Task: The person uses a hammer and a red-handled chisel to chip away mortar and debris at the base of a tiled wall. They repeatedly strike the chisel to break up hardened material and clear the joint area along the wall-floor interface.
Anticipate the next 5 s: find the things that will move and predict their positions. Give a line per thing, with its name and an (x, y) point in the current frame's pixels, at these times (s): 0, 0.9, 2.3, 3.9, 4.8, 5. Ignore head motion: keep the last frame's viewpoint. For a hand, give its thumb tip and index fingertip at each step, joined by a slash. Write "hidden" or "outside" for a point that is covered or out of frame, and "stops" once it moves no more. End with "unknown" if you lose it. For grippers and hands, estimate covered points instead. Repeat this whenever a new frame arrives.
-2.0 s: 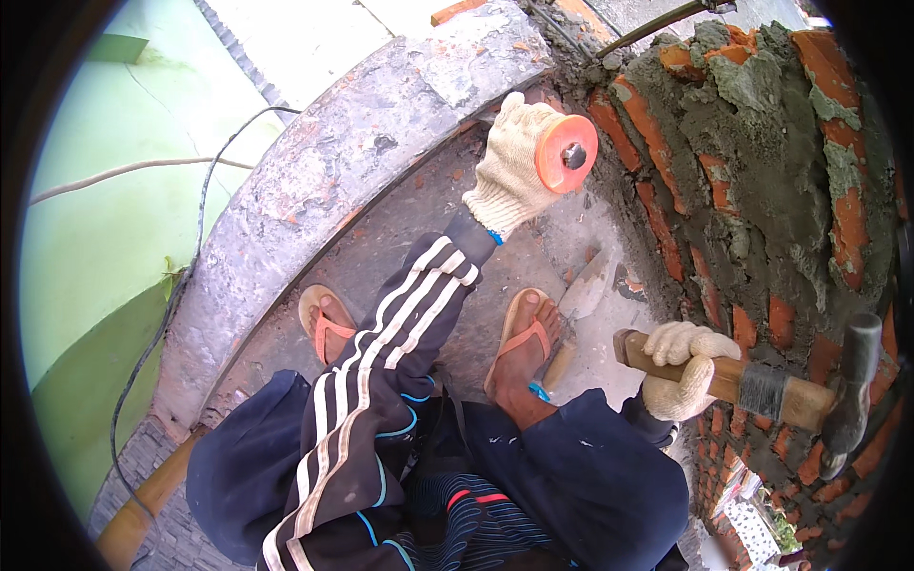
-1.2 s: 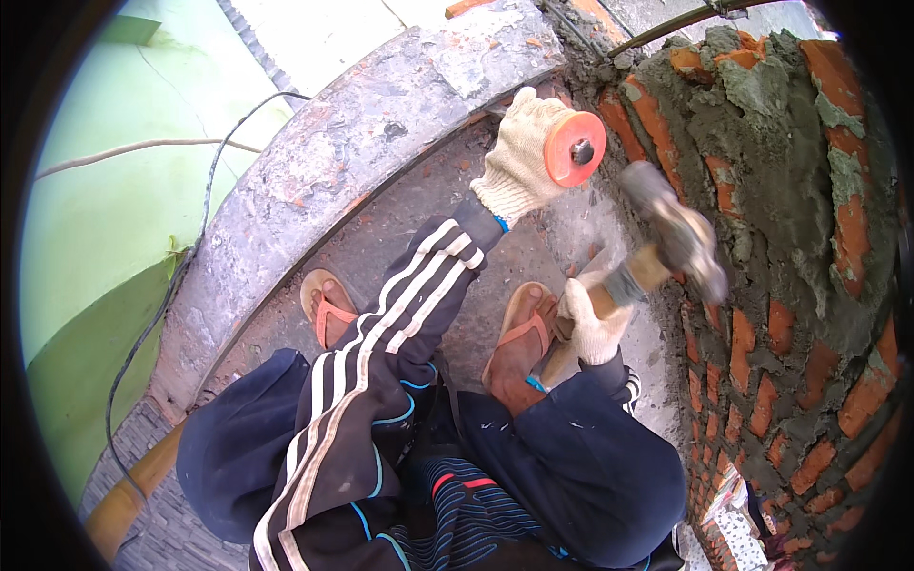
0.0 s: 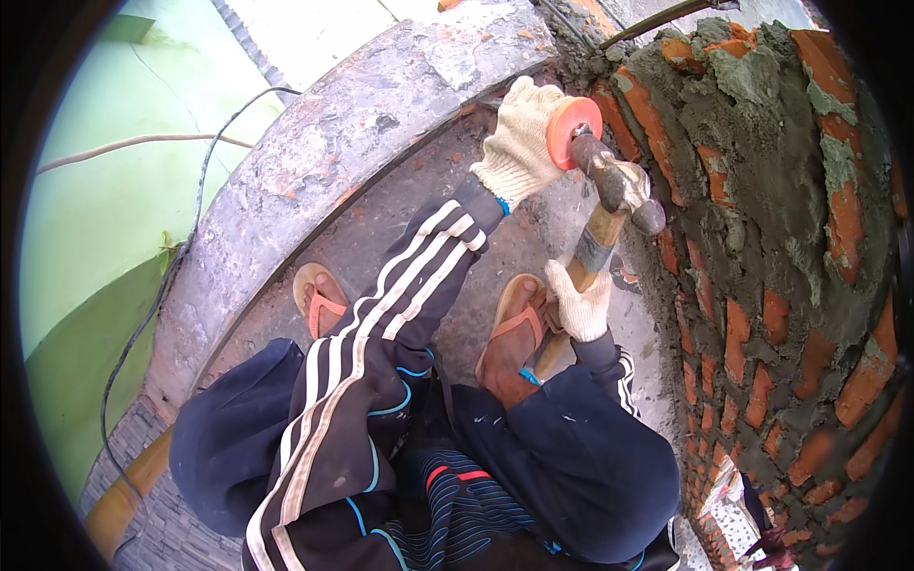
ball-peen hammer with taped wooden handle: (597, 240) (755, 403) (724, 331) (568, 287) (514, 276) (514, 276)
chisel with red hand guard: (573, 134) (550, 129) (558, 126) (513, 262) (359, 309) (367, 309)
left hand: (581, 146)/(579, 123) (561, 139)/(557, 116) (564, 134)/(558, 110) (498, 275)/(521, 244) (352, 325)/(357, 290) (361, 325)/(369, 290)
right hand: (562, 277)/(569, 278) (667, 358)/(670, 333) (632, 303)/(631, 303) (547, 330)/(559, 310) (541, 146)/(574, 145) (528, 117)/(562, 127)

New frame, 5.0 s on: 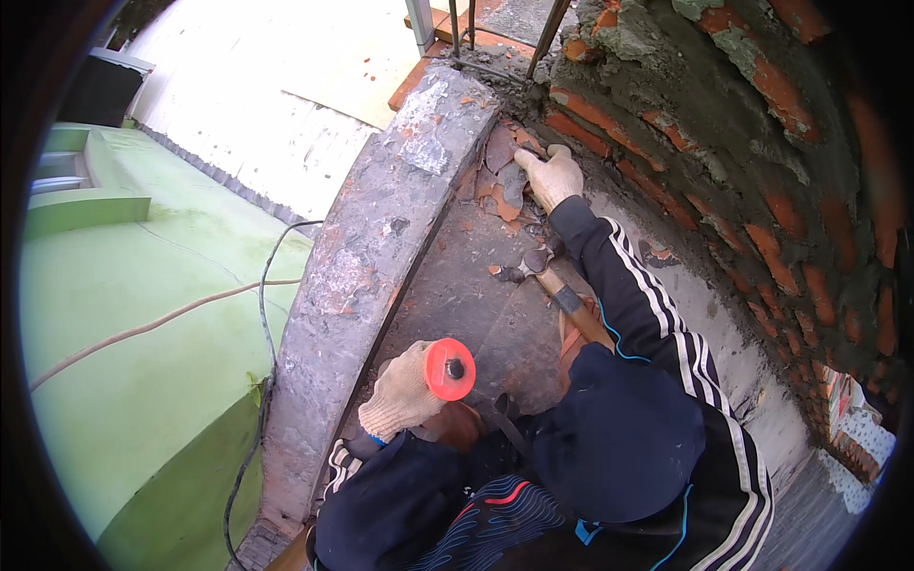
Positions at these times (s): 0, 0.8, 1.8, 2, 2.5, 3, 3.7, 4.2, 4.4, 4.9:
chisel with red hand guard: (448, 370) (456, 360) (464, 354) (460, 358) (457, 361) (464, 359) (461, 356) (472, 354) (457, 362) (457, 360)
small reddish brick chunk: (527, 140) (527, 140) (527, 140) (527, 140) (527, 140) (511, 132) (581, 178) hidden hidden hidden
flat gray-brown tile fragment: (500, 148) (500, 148) (500, 148) (500, 148) (493, 192) (514, 174) (560, 203) hidden hidden hidden
left hand: (447, 385)/(445, 353) (456, 374)/(453, 350) (462, 370)/(458, 352) (458, 372)/(455, 353) (455, 374)/(451, 361) (460, 371)/(456, 355) (460, 369)/(456, 350) (463, 370)/(460, 352) (461, 372)/(458, 352) (455, 371)/(455, 350)
right hand: (515, 157)/(547, 150) (481, 171)/(515, 133) (715, 373)/(746, 371) (673, 309)/(695, 289) (513, 203)/(495, 184) (502, 149)/(524, 122) (567, 186)/(580, 170) (597, 262)/(608, 236) (493, 190)/(485, 166) (480, 191)/(475, 180)

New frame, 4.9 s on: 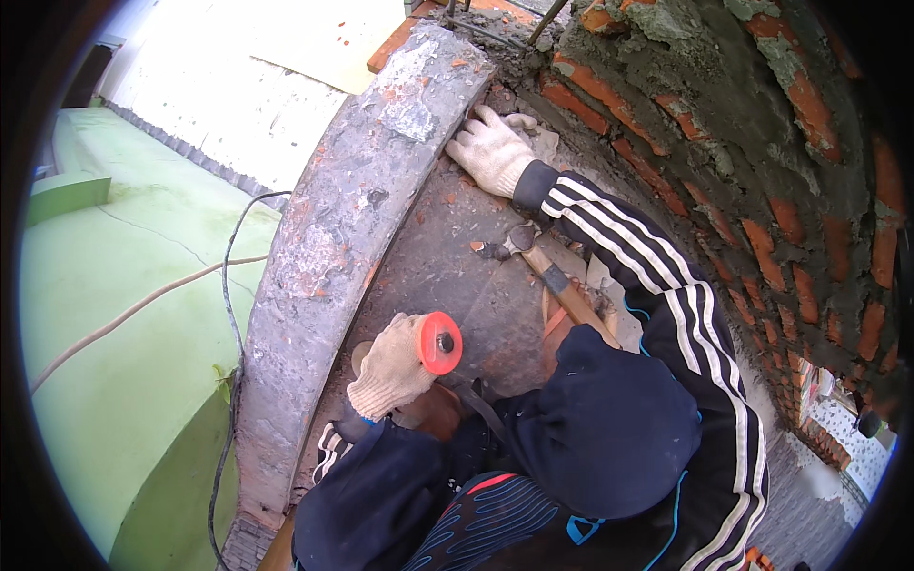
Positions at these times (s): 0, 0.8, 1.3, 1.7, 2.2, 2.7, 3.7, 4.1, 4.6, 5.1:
ball-peen hammer with taped wooden handle: (553, 277) (553, 277) (546, 276) (545, 277) (582, 271) (690, 238) (742, 240) (619, 191) (642, 226) (609, 194)
chisel with red hand guard: (438, 344) (438, 335) (462, 314) (556, 204) (548, 143) (544, 122) (535, 115) (543, 121) (563, 120) (547, 126)
left hand: (436, 356)/(435, 333) (437, 348)/(433, 321) (448, 322)/(470, 285) (542, 217)/(563, 180) (544, 145)/(546, 121) (549, 123)/(537, 100) (546, 119)/(530, 93) (548, 124)/(538, 103) (556, 122)/(555, 101) (561, 131)/(555, 109)
right hand: (463, 161)/(458, 150) (628, 233)/(627, 217) (564, 362)/(569, 346) (567, 331)/(569, 297) (589, 333)/(589, 303) (635, 269)/(630, 239) (649, 246)/(649, 232) (595, 242)/(597, 243) (610, 272)/(609, 276) (581, 232)/(587, 241)

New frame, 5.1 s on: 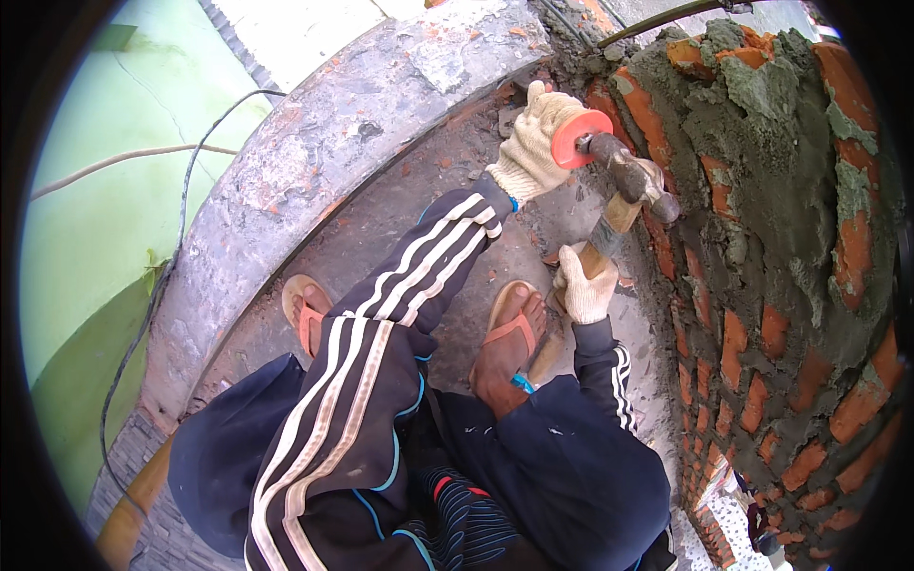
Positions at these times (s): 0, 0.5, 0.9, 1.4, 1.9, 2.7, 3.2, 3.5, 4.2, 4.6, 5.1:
ball-peen hammer with taped wooden handle: (608, 231) (662, 345) (694, 373) (691, 290) (655, 252) (611, 269) (705, 358) (607, 243) (623, 266) (610, 230) (596, 278)
chisel with red hand guard: (580, 140) (588, 145) (585, 123) (588, 128) (587, 118) (586, 145) (582, 141) (580, 136) (576, 135) (575, 121) (554, 153)
left hand: (590, 150)/(596, 128) (587, 143)/(596, 123) (587, 130)/(591, 105) (589, 131)/(594, 107) (591, 133)/(595, 108) (581, 145)/(592, 120) (577, 145)/(588, 123) (579, 137)/(586, 115) (584, 144)/(585, 113) (581, 136)/(582, 106) (555, 157)/(560, 130)
right hand: (565, 255)/(566, 267) (598, 308)/(595, 321) (618, 323)/(604, 326) (616, 283)/(613, 286) (592, 267)/(594, 276) (568, 300)/(569, 304) (631, 313)/(618, 315) (564, 269)/(566, 275) (585, 278)/(588, 283) (576, 258)/(578, 268) (557, 311)/(560, 314)

